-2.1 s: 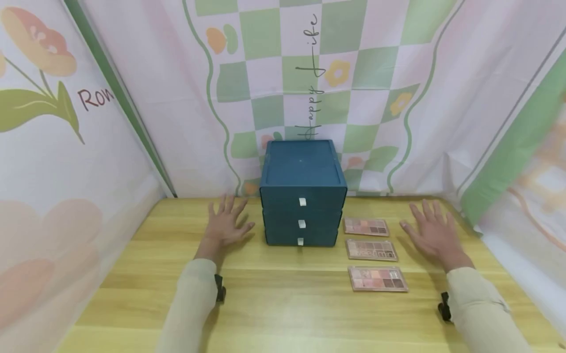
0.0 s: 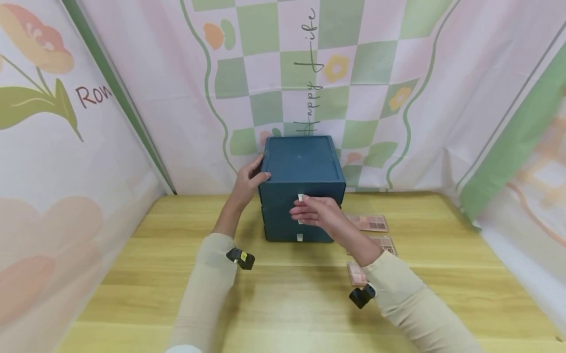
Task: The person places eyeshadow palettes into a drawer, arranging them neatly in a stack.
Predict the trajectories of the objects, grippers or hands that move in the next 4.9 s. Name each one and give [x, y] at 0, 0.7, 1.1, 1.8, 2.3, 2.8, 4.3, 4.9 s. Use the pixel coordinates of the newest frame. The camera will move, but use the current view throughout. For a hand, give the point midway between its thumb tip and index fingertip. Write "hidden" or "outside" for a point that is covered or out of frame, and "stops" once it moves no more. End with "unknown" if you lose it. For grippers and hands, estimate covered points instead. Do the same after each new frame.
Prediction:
teal plastic drawer with white pull tab: [302, 195] [303, 195] [302, 195] [304, 199] [305, 202] [306, 207] [308, 214] [308, 219]
right hand: [309, 200] [306, 200] [307, 203] [310, 207] [311, 214] [311, 220] [313, 239] [312, 249]

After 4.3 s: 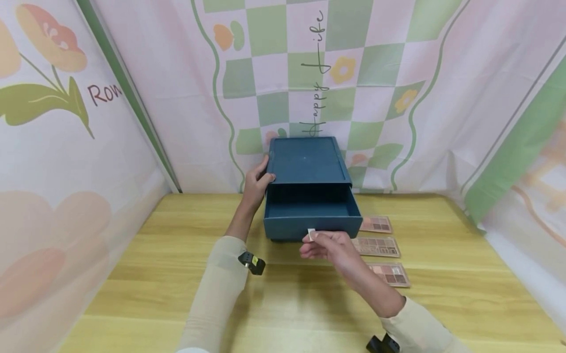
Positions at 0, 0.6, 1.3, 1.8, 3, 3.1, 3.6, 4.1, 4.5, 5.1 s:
teal plastic drawer with white pull tab: [312, 214] [313, 219] [313, 225] [313, 230] stops
right hand: [318, 238] [317, 248] [317, 261] [316, 270] [373, 279] [382, 274] [406, 234] [407, 215] [395, 217] [393, 220]

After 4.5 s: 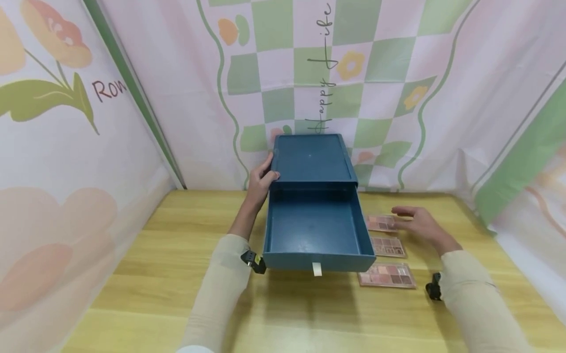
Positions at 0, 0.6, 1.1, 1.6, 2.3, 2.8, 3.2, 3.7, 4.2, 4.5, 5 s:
pink eyeshadow palette: [378, 224] [378, 223] [378, 223] [377, 223] [377, 223] [378, 217] [380, 213] [383, 206] [384, 203] [386, 199] [390, 194]
right hand: [402, 217] [399, 220] [396, 222] [396, 223] [397, 224] [399, 219] [400, 215] [406, 210] [409, 207] [412, 203] [421, 198]

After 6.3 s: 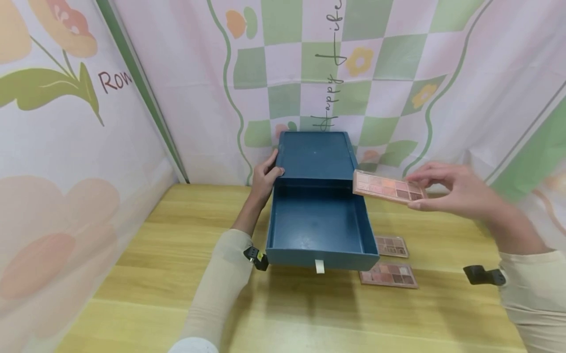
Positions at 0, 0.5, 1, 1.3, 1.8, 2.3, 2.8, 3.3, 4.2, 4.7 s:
pink eyeshadow palette: [389, 188] [366, 194] [339, 197] [327, 205] [313, 211] [304, 216] [302, 218] stops
right hand: [419, 193] [395, 198] [370, 202] [356, 207] [339, 213] [329, 217] [328, 220] [330, 220] [359, 211] [387, 209]

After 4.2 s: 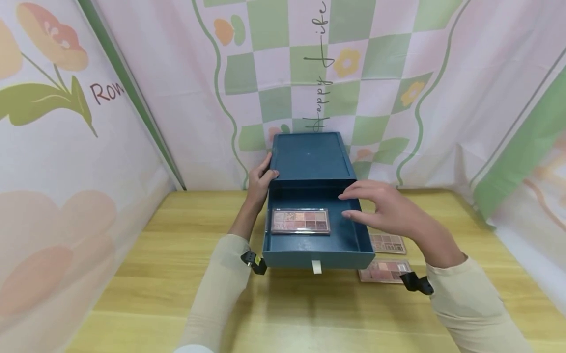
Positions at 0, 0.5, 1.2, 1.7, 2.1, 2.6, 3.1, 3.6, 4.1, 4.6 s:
right hand: [353, 209] [381, 206] [405, 214] [403, 222] [400, 232] [398, 243] stops

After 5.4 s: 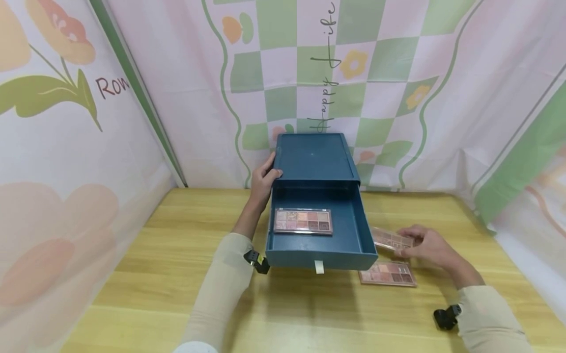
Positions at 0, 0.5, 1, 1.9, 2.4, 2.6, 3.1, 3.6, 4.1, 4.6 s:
beige-brown eyeshadow palette: [390, 239] [392, 235] [395, 230] [398, 222] [400, 220] [400, 219] [401, 215] [403, 211] [402, 208] [390, 207]
right hand: [409, 244] [411, 239] [416, 235] [420, 228] [424, 225] [424, 225] [424, 221] [427, 218] [427, 215] [414, 213]

